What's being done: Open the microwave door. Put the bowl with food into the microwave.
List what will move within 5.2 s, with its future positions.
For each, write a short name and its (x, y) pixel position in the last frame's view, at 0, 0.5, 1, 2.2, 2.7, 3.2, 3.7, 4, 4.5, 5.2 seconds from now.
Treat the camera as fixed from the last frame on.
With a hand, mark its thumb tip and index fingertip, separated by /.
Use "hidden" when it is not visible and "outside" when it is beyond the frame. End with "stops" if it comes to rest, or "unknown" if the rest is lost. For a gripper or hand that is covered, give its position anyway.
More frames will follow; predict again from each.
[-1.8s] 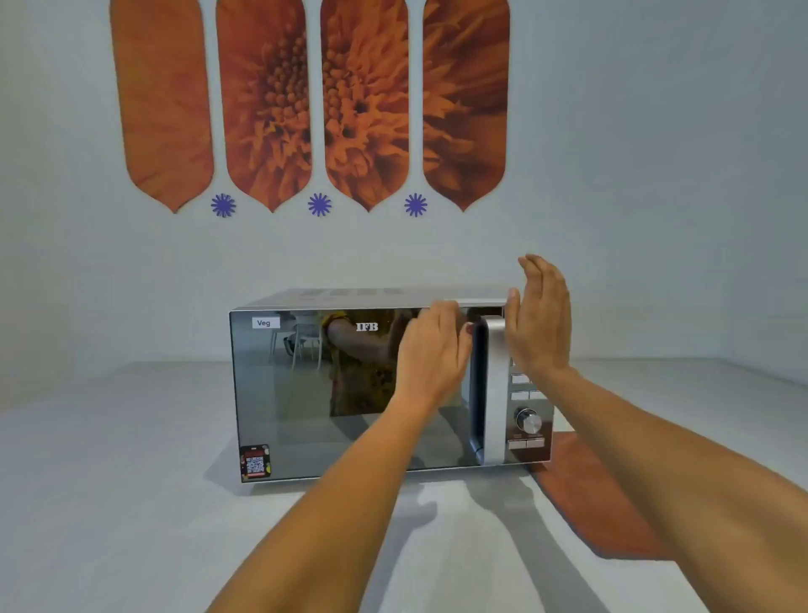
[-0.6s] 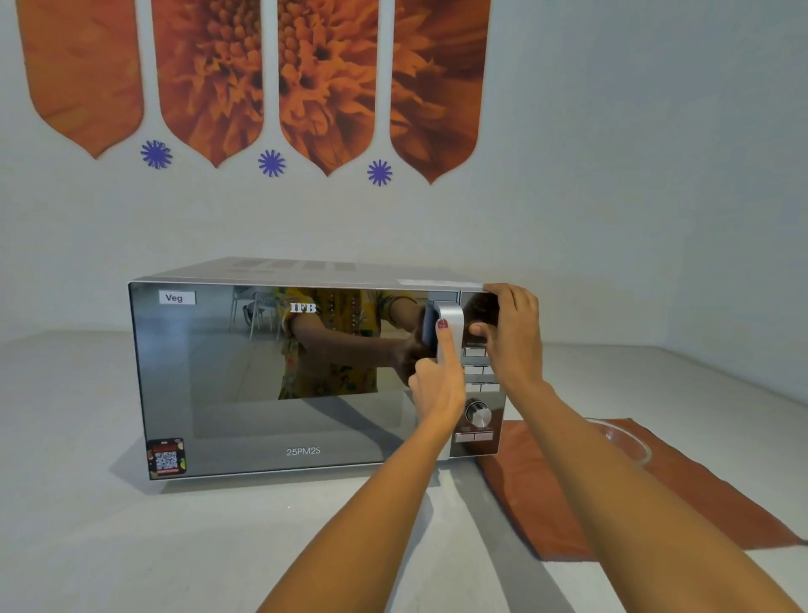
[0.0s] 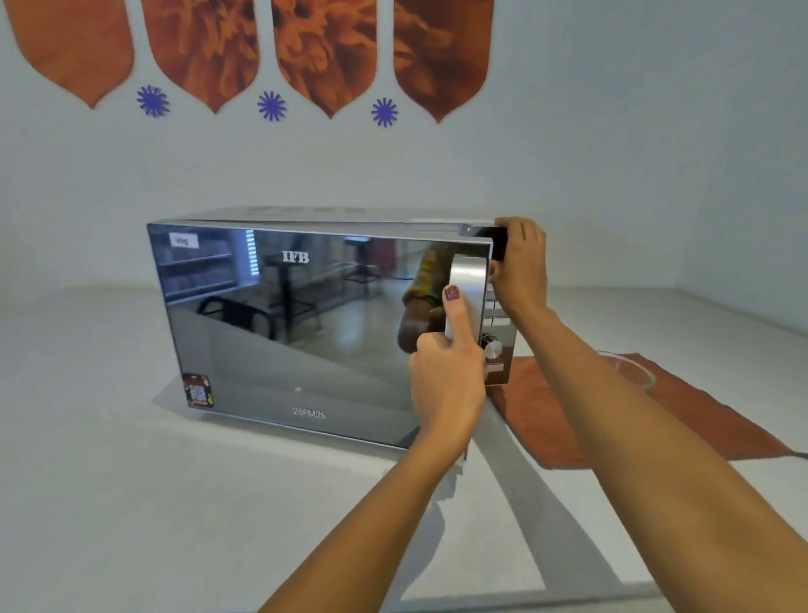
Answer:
mirrored microwave door with silver handle: (307, 335) (288, 370) (196, 438) (95, 414) (47, 414) stops
glass bowl with yellow food: (619, 378) (619, 378) (619, 378) (619, 378) (619, 378) (619, 378) (619, 378) (619, 378) (609, 382) (597, 381)
left hand: (462, 292)/(478, 354) (329, 381)/(375, 491) outside unknown
right hand: (490, 261)/(501, 224) (378, 214)/(336, 234) (44, 302)/(33, 277) outside (76, 320)/(73, 314) (372, 332)/(366, 327) (560, 362)/(559, 337) (607, 397)/(647, 363) (606, 413)/(643, 372) (592, 407)/(632, 359)

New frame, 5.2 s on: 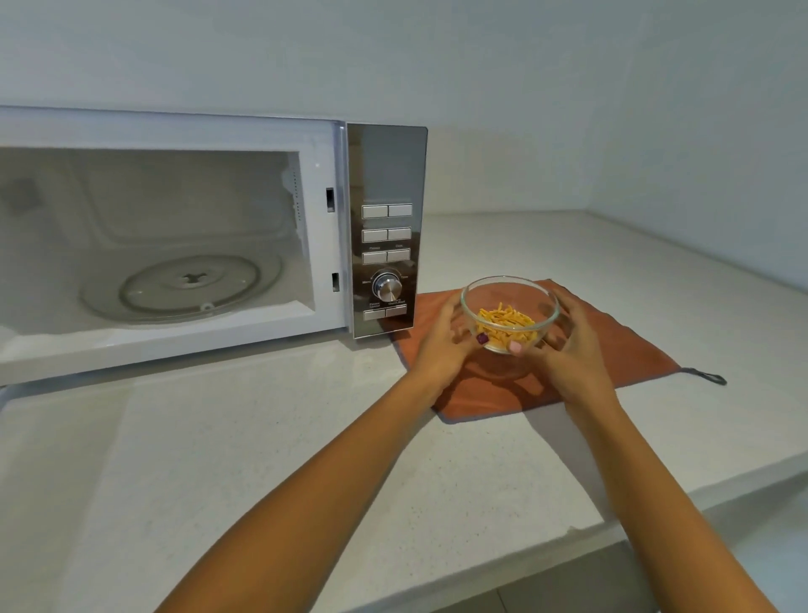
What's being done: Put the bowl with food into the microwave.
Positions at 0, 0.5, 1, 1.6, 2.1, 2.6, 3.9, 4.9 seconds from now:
glass bowl with yellow food: (508, 317) (352, 309) (192, 287) (177, 250) (173, 251) (177, 254) (181, 261) (181, 261)
left hand: (489, 335)/(467, 293) (338, 329)/(314, 269) (187, 313)/(157, 261) (164, 269)/(150, 239) (148, 263)/(146, 239) (166, 269)/(159, 243) (90, 225)/(121, 249) outside
right hand: (501, 348)/(544, 290) (356, 357)/(405, 270) (210, 323)/(261, 248) (196, 261)/(225, 240) (184, 262)/(216, 232) (190, 272)/(228, 232) (238, 203)/(247, 224) outside

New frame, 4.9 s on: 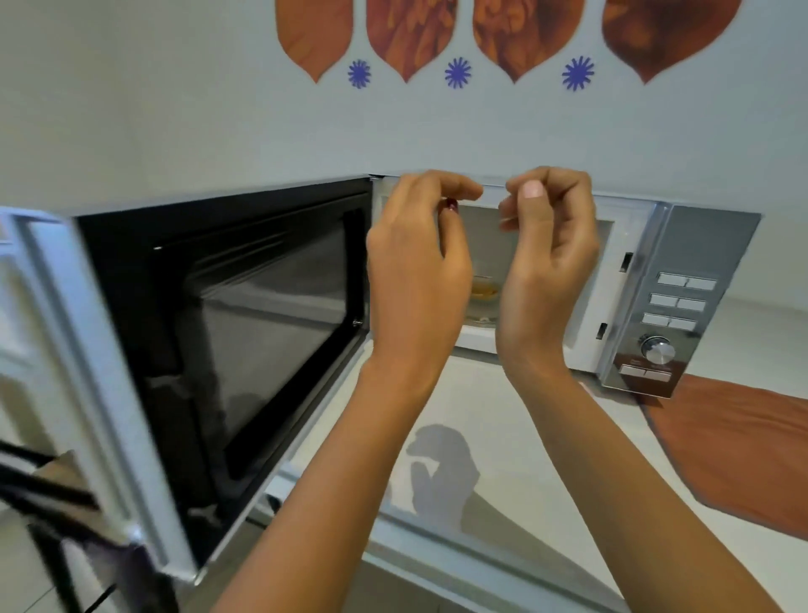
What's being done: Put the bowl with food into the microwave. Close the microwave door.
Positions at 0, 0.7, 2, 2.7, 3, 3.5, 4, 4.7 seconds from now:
mirrored microwave door with silver handle: (252, 341) (304, 325) (455, 315) (476, 297) (468, 294) stops
left hand: (440, 205)/(471, 188) (18, 170)/(84, 149) (611, 230)/(660, 201) (597, 217)/(611, 179) (581, 223)/(603, 173) (572, 221)/(600, 179) (571, 222)/(599, 177) (567, 226)/(587, 179)
right hand: (533, 186)/(517, 188) (178, 230)/(163, 179) (624, 337)/(626, 306) (661, 290)/(620, 293) (665, 273)/(605, 305) (665, 272)/(604, 303) (660, 271)/(605, 301) (657, 274)/(607, 300)

